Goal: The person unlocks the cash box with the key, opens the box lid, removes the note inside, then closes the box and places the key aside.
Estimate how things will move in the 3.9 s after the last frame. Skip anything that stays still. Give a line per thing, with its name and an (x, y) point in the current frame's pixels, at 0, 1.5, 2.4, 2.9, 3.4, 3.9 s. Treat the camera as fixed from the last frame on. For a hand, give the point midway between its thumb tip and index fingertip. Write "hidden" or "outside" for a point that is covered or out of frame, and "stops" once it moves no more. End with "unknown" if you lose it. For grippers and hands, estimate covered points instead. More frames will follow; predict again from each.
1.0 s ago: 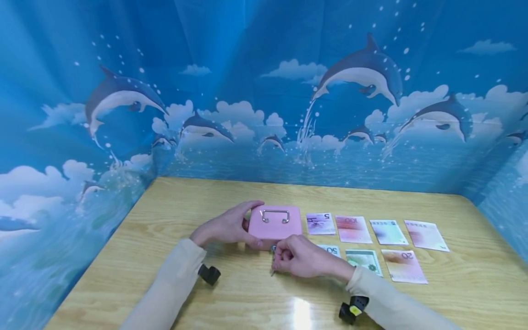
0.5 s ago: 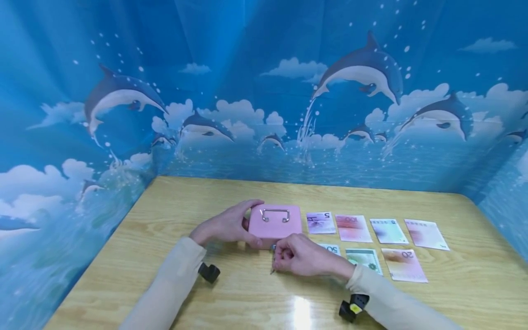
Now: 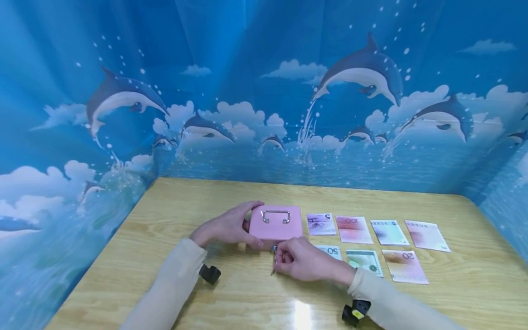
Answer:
bunch of small silver keys: (274, 258) (274, 253) (275, 255) (274, 269) (278, 276) (279, 275)
right hand: (276, 270) (277, 266) (274, 271) (275, 273) (278, 270) (287, 266)

